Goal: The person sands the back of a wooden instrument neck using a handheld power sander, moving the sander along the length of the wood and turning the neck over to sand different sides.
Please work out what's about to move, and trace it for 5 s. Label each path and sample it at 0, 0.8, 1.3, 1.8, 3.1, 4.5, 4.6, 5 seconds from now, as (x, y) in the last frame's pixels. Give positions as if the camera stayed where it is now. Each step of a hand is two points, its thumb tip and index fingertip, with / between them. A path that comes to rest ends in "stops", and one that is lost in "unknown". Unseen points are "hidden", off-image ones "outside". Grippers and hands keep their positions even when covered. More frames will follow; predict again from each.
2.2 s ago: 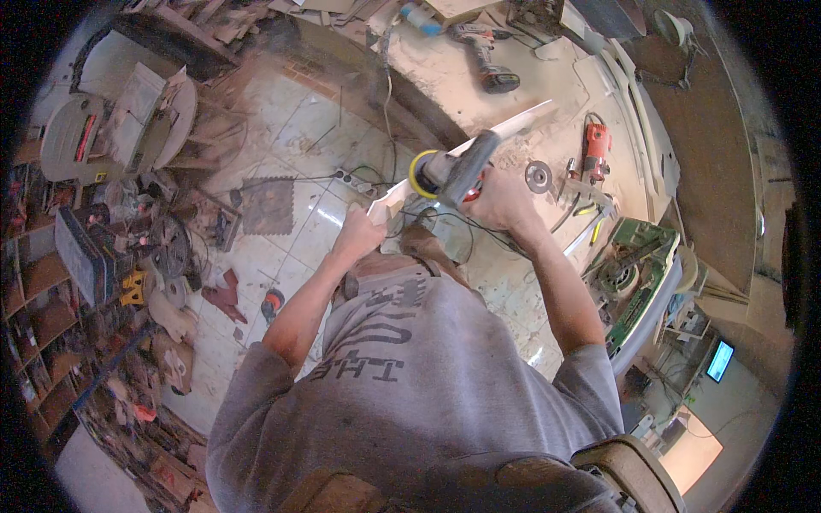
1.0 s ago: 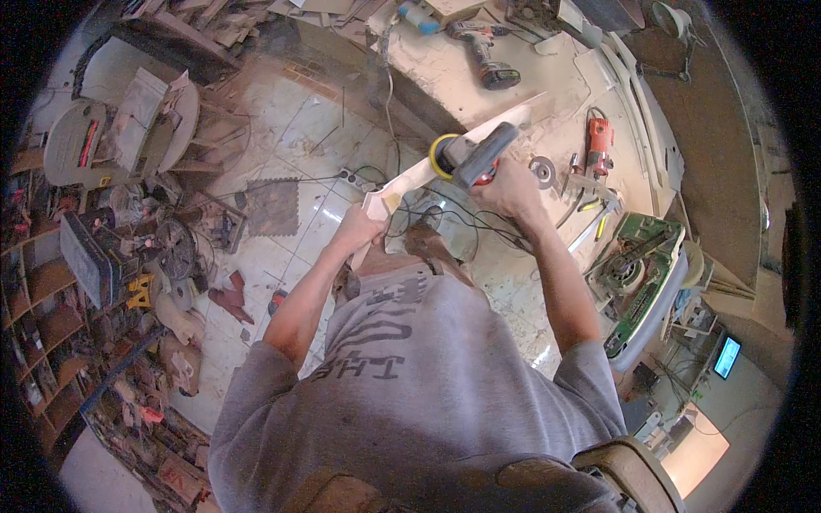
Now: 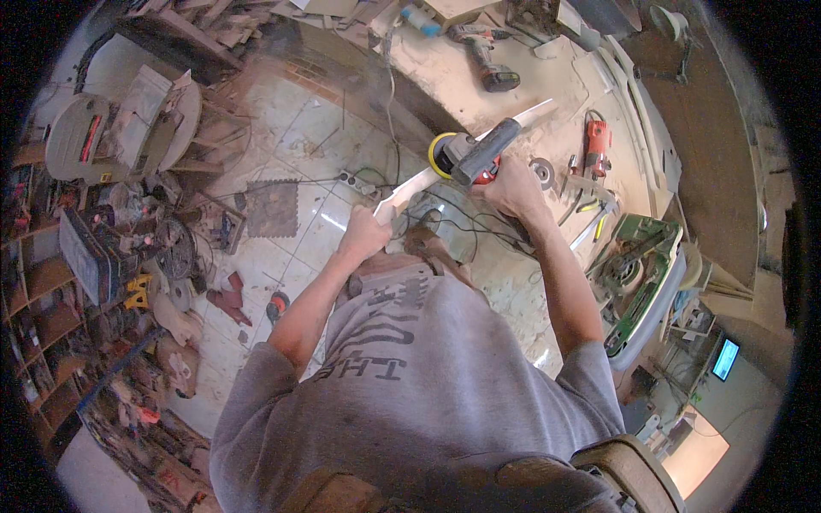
wooden instrument neck: (428, 177) (449, 166) (457, 170) (440, 183) (454, 165) (467, 173) (460, 173) (444, 185)
handheld power sander with yellow disc: (477, 159) (517, 141) (515, 157) (496, 181) (470, 191) (527, 234) (521, 216) (507, 194)
left hand: (389, 221)/(383, 217) (383, 230)/(375, 228) (388, 232)/(387, 227) (386, 238)/(384, 232) (389, 234)/(386, 226) (395, 243)/(389, 226) (392, 245)/(387, 227) (391, 238)/(388, 229)
right hand: (469, 190)/(489, 174) (514, 166)/(525, 156) (514, 179)/(527, 172) (493, 204)/(512, 198) (471, 218)/(489, 199) (500, 252)/(520, 247) (495, 239)/(516, 223) (491, 220)/(502, 194)

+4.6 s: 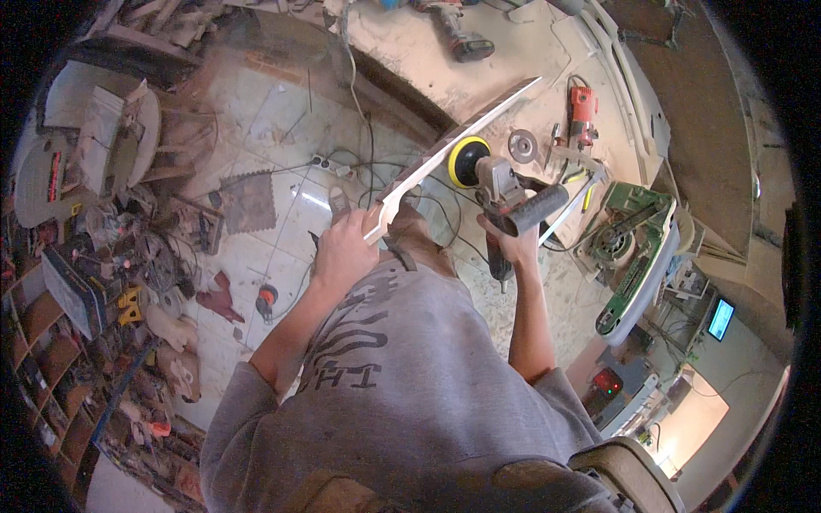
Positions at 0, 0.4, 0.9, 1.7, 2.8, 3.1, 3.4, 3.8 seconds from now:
wooden instrument neck: (436, 155) (420, 169) (424, 156) (413, 160) (422, 146) (431, 136) (431, 139) (416, 159)
handheld power sander with yellow disc: (504, 196) (488, 176) (497, 153) (481, 154) (487, 149) (534, 152) (464, 189) (488, 158)
left hand: (370, 238)/(363, 220) (367, 231)/(364, 220) (366, 226)/(364, 216) (367, 223)/(361, 213) (358, 222)/(353, 217) (348, 221)/(347, 214) (350, 226)/(348, 218) (349, 235)/(349, 226)
right hand: (478, 222)/(500, 204) (472, 205)/(483, 175) (483, 178)/(494, 162) (475, 174)/(488, 167) (481, 169)/(499, 162) (518, 171)/(527, 163) (453, 202)/(466, 193) (477, 167)/(483, 160)

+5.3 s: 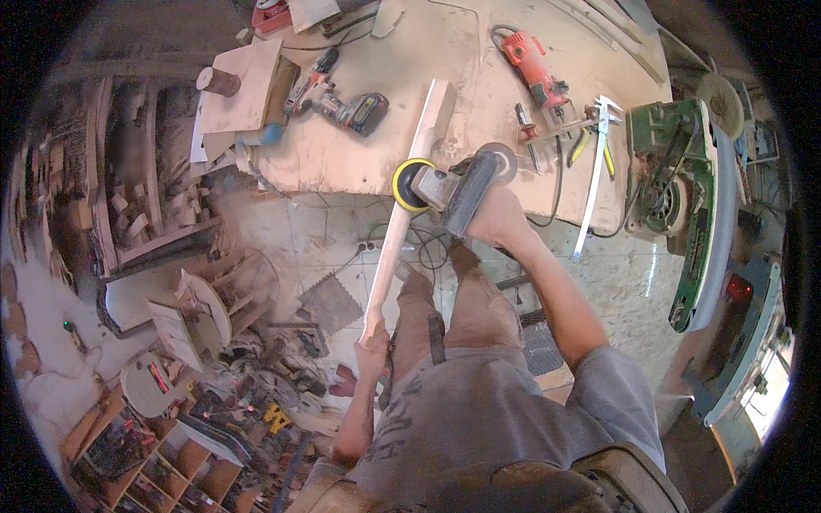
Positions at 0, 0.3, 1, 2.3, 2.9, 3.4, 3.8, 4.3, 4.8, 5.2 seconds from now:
wooden instrument neck: (402, 218) (393, 220) (395, 207) (400, 210) (393, 242) (408, 224) (413, 224) (421, 214) stops
handheld power sander with yellow disc: (455, 192) (450, 195) (458, 181) (444, 174) (428, 225) (455, 206) (468, 217) (486, 184) (478, 186) (481, 173)
right hand: (450, 208)/(462, 192) (442, 205)/(453, 183) (443, 198)/(451, 176) (448, 202)/(463, 186) (443, 248)/(461, 230) (459, 225)/(475, 210) (473, 238)/(480, 215) (475, 205)/(488, 186) (480, 211)/(481, 183) (476, 196)/(475, 159)

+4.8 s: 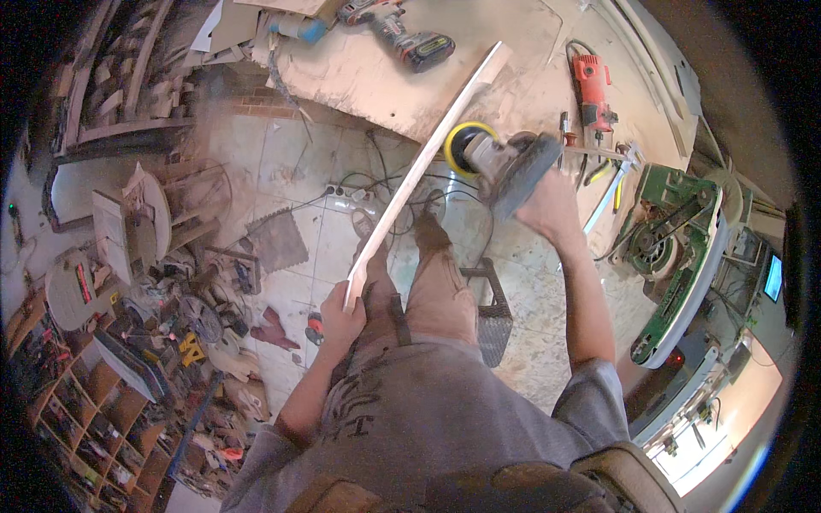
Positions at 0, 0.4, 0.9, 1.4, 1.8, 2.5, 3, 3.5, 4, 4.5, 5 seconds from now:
wooden instrument neck: (417, 171) (423, 174) (426, 176) (420, 188) (405, 213) (414, 198) (425, 178) (440, 149) (432, 159) (430, 160) (380, 203)
handheld power sander with yellow disc: (508, 168) (520, 157) (512, 152) (488, 174) (468, 206) (479, 183) (476, 278) (484, 200) (516, 130) (508, 131) (442, 208)
left hand: (356, 298)/(351, 286) (360, 302)/(355, 290) (367, 299)/(361, 291) (368, 300)/(364, 289) (370, 301)/(365, 290) (373, 296)/(367, 284) (377, 301)/(369, 282) (375, 297)/(369, 281) (370, 298)/(364, 286) (367, 296)/(363, 284) (358, 284)/(359, 286)
right hand: (502, 192)/(511, 167) (508, 176)/(517, 142) (502, 179)/(514, 160) (490, 198)/(500, 181) (479, 219)/(484, 192) (475, 211)/(478, 184) (462, 302)/(473, 262) (468, 231)/(479, 196) (501, 162)/(509, 134) (495, 157)/(506, 134) (434, 238)/(453, 221)

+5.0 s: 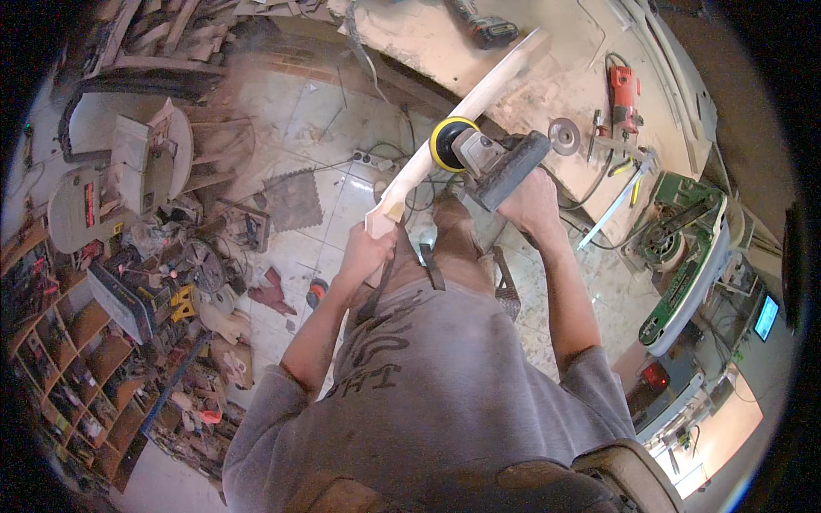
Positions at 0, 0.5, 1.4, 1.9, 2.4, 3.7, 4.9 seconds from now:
wooden instrument neck: (427, 156) (446, 127) (445, 127) (443, 133) (424, 160) (450, 139) (427, 170)
handheld power sander with yellow disc: (491, 163) (462, 174) (462, 172) (458, 180) (476, 151) (513, 101) (469, 151)
right hand: (482, 188)/(498, 177) (472, 196)/(490, 183) (469, 193)/(487, 182) (469, 202)/(489, 186) (480, 181)/(503, 162) (515, 129)/(537, 117) (475, 180)/(495, 152)

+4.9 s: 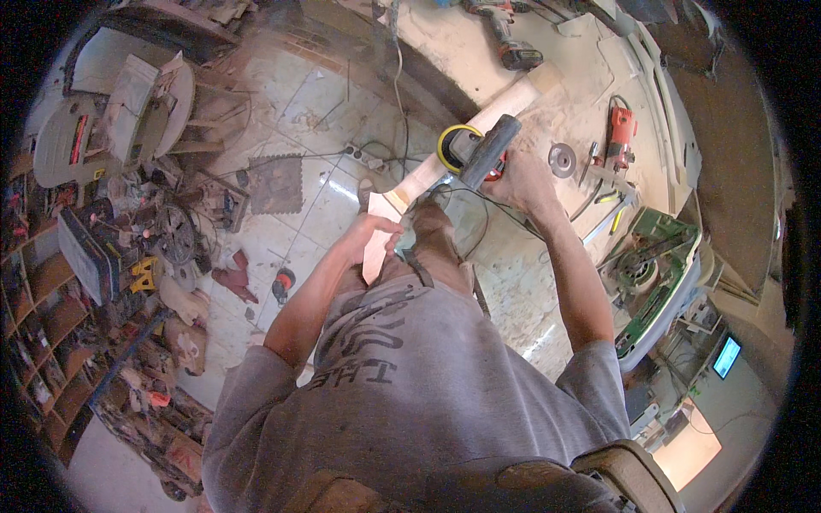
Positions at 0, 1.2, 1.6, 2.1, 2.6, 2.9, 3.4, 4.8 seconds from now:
wooden instrument neck: (434, 167) (426, 175) (454, 143) (425, 171) (423, 171) (424, 173) (428, 177) (428, 169)
handheld power sander with yellow disc: (480, 155) (466, 157) (466, 171) (473, 157) (473, 152) (472, 147) (475, 147) (477, 155)
right hand: (481, 182)/(502, 161) (474, 184)/(494, 162) (473, 198)/(493, 176) (474, 191)/(495, 166) (477, 189)/(496, 162) (476, 185)/(494, 161) (487, 183)/(504, 160) (480, 187)/(504, 166)

